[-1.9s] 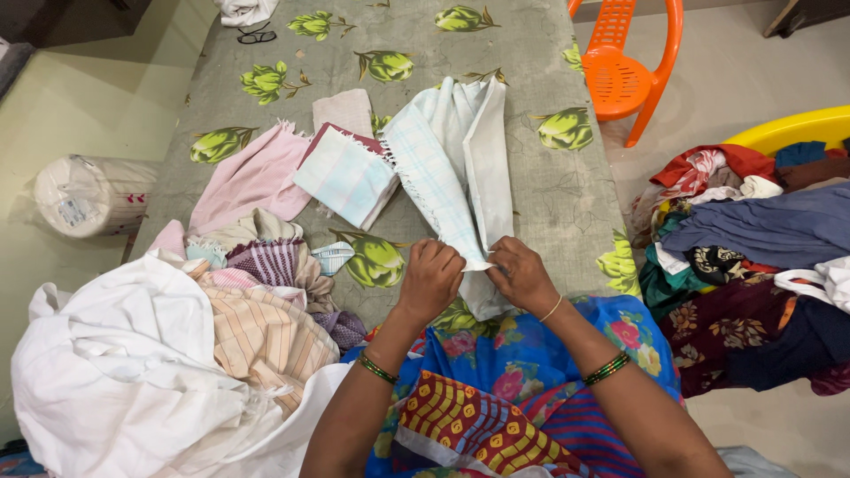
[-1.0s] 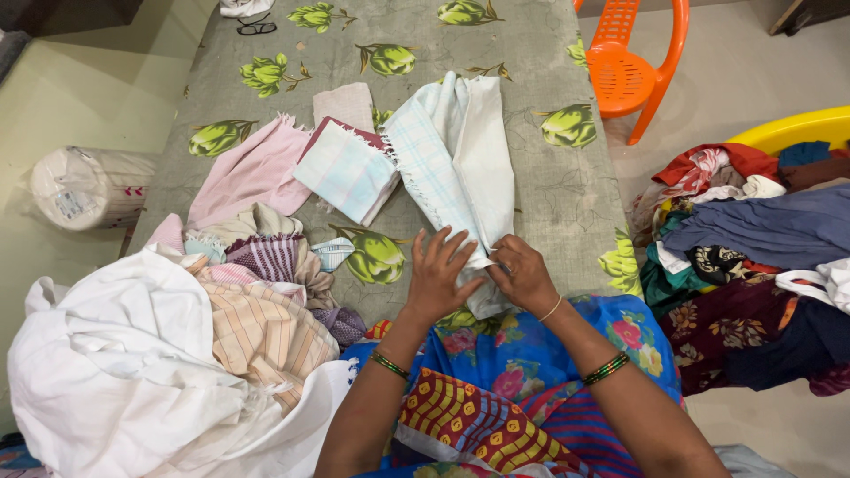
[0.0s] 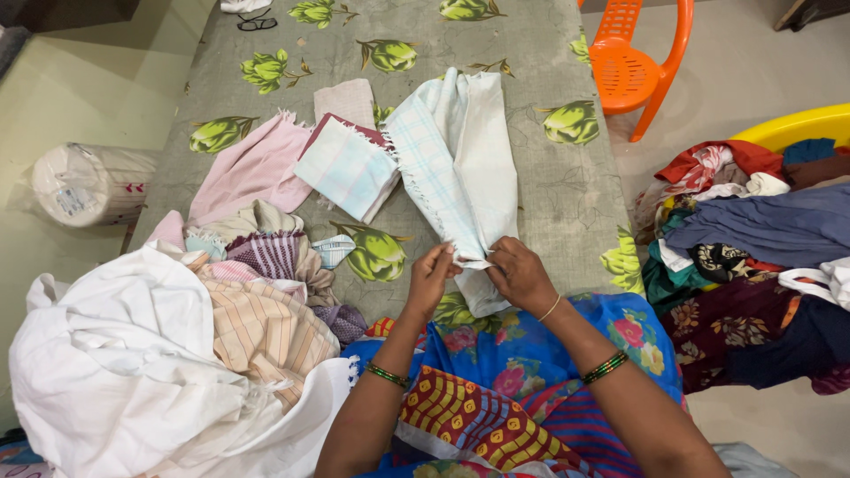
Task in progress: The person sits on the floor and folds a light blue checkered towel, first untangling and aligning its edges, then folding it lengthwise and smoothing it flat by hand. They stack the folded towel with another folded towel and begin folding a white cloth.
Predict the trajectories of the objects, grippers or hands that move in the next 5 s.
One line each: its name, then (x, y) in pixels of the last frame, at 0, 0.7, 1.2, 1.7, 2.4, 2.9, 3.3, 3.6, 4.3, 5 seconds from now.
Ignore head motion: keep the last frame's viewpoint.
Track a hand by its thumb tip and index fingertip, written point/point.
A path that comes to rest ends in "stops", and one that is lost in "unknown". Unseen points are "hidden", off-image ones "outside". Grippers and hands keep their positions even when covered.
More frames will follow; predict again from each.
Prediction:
light blue checkered fringed towel: (464, 177) (462, 177) (463, 176) (462, 176) (463, 175) (463, 176) (460, 179) (459, 178) (460, 166) (436, 159)
left hand: (451, 250)/(457, 244) (464, 269)/(467, 243) (458, 252)/(454, 251) (472, 273)/(468, 250) (469, 267)/(474, 244) (458, 265)/(469, 256) (471, 247)/(478, 237) (483, 252)/(493, 219) (476, 218)/(481, 205) (389, 159)/(388, 150)
right hand: (489, 269)/(491, 262) (490, 268)/(491, 261) (490, 267)/(492, 260) (491, 268)/(492, 261) (489, 269)/(490, 260) (487, 268)/(489, 260) (489, 262)/(490, 253) (500, 243)/(499, 210) (493, 285)/(494, 276) (484, 305)/(490, 280)

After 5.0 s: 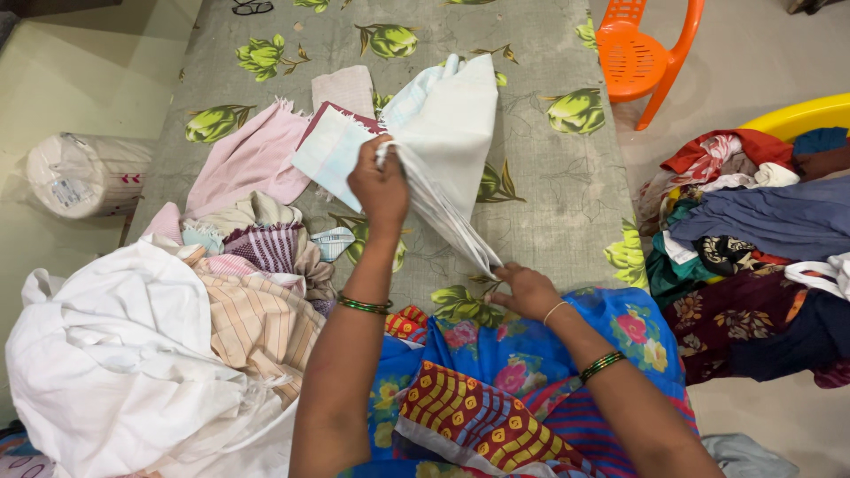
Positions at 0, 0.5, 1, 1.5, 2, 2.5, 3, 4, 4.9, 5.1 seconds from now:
light blue checkered fringed towel: (441, 149) (556, 183) outside (818, 272) (843, 259) (836, 227) (822, 236) (774, 225) (541, 155) (508, 184)
left hand: (393, 149)/(392, 140) (507, 149)/(504, 140) outside (767, 158)/(776, 148) (768, 146)/(771, 142) (705, 149)/(706, 142) (684, 170)/(680, 166) (665, 186)/(659, 186) (417, 210)/(412, 208) (372, 248)/(375, 249)
right hand: (488, 298)/(495, 273) (710, 229)/(723, 219) outside outside outside outside outside outside (462, 95)/(467, 46) (409, 213)/(407, 204)

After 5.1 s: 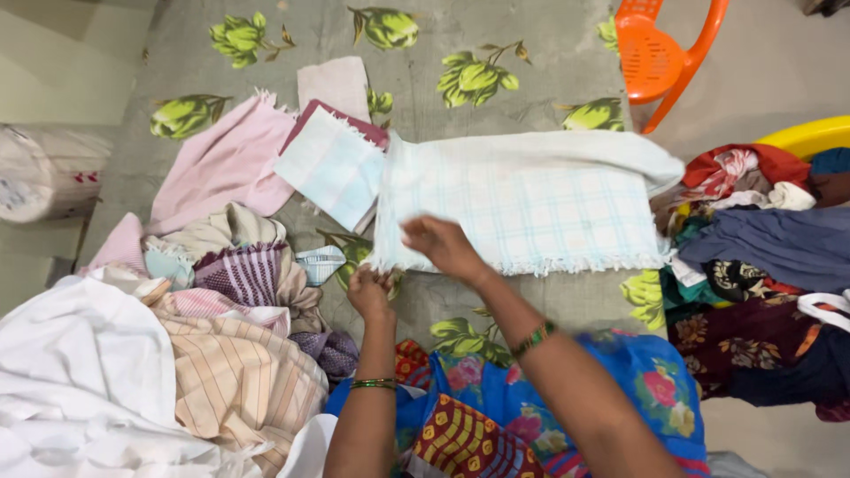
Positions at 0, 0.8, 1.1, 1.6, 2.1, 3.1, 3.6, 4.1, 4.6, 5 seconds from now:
light blue checkered fringed towel: (521, 202) (535, 198) (522, 211) (514, 220) (504, 131) (491, 230) stops
left hand: (365, 266)/(368, 265) (451, 242)/(457, 244) (375, 252)/(382, 249) (316, 220)/(321, 209) (321, 192)/(315, 190) (496, 269)/(486, 245) (430, 248)/(411, 225) (454, 196)/(433, 171) (449, 190)/(429, 165) (422, 176)/(431, 153)
right hand: (411, 240)/(410, 228) (578, 263)/(550, 268) (623, 248)/(602, 242) (730, 183)/(702, 172) (725, 156)/(708, 138) (492, 295)/(484, 267) (550, 214)/(577, 189) (495, 191)/(512, 164) (573, 162)/(602, 143) (592, 156)/(583, 139)

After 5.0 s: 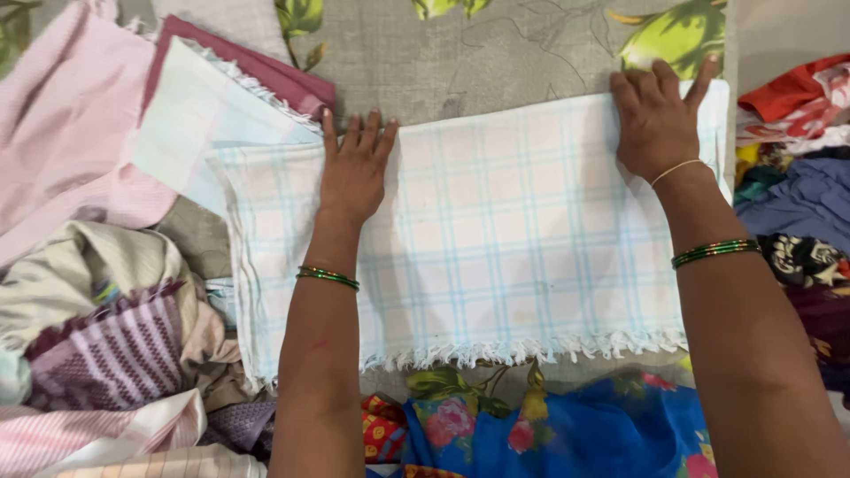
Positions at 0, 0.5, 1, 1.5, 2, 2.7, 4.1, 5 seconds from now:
light blue checkered fringed towel: (481, 236) (489, 252) (494, 286) (493, 297) (489, 297) (494, 291) (504, 288) (506, 286)
left hand: (380, 159)/(391, 121) (350, 174)/(359, 168) (282, 275)/(288, 271) (281, 351)/(284, 342) (273, 351)/(271, 342) (483, 294)/(468, 261) (393, 272)/(351, 248) (506, 273)/(475, 234)
right hand: (639, 116)/(628, 87) (703, 138)/(694, 138) (731, 224)/(722, 231) (720, 301)/(709, 298) (705, 335)/(698, 328) (477, 312)/(473, 269) (623, 237)/(673, 201) (647, 239)/(707, 209)

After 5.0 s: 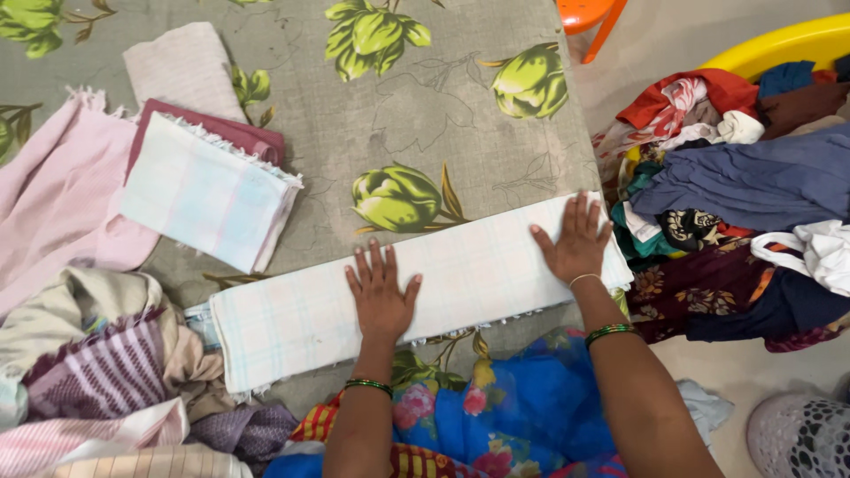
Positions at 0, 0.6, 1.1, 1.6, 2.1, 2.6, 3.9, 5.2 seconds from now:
light blue checkered fringed towel: (422, 288) (397, 290) (426, 301) (405, 272) (405, 269) (402, 273) (336, 305) (336, 297)
left hand: (418, 276)/(386, 246) (396, 300)/(368, 272) (296, 309)/(290, 280) (314, 281)/(285, 250) (365, 310)/(328, 283) (476, 336)/(459, 288) (449, 351)/(444, 345) (340, 278)/(313, 262)
right hand: (530, 228)/(572, 197) (541, 255)/(586, 254) (521, 244)/(512, 219) (478, 221)/(484, 180) (522, 245)/(542, 222) (557, 239)/(552, 230) (380, 304)/(389, 292) (415, 210)/(437, 186)

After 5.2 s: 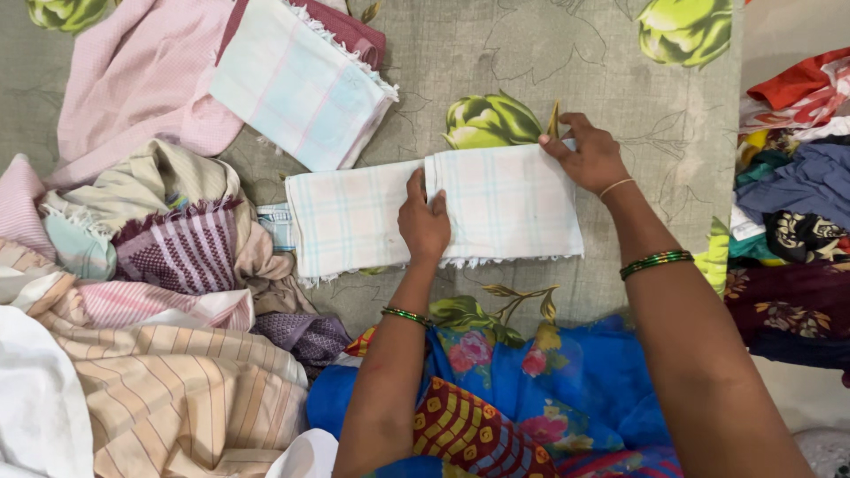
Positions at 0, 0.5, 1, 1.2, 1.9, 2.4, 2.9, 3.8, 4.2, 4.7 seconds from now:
light blue checkered fringed towel: (434, 212) (436, 205) (441, 209) (444, 210) (442, 208) (447, 211) (444, 211) (501, 204) (503, 198) (508, 195)
left hand: (442, 195)/(419, 172) (476, 200)/(449, 166) (497, 231)/(470, 189) (497, 230)/(468, 189) (462, 239)/(432, 202) (331, 240)/(299, 247) (341, 237)/(332, 231) (558, 274)/(547, 230) (491, 217)/(478, 186) (509, 213)/(482, 170)
right hand: (541, 137)/(566, 116) (483, 200)/(490, 161) (490, 196)/(521, 155) (504, 183)/(546, 146) (530, 227)/(566, 187) (430, 275)/(440, 232) (426, 283)/(434, 225) (553, 217)/(556, 193) (544, 195)/(561, 165) (489, 208)/(508, 164)

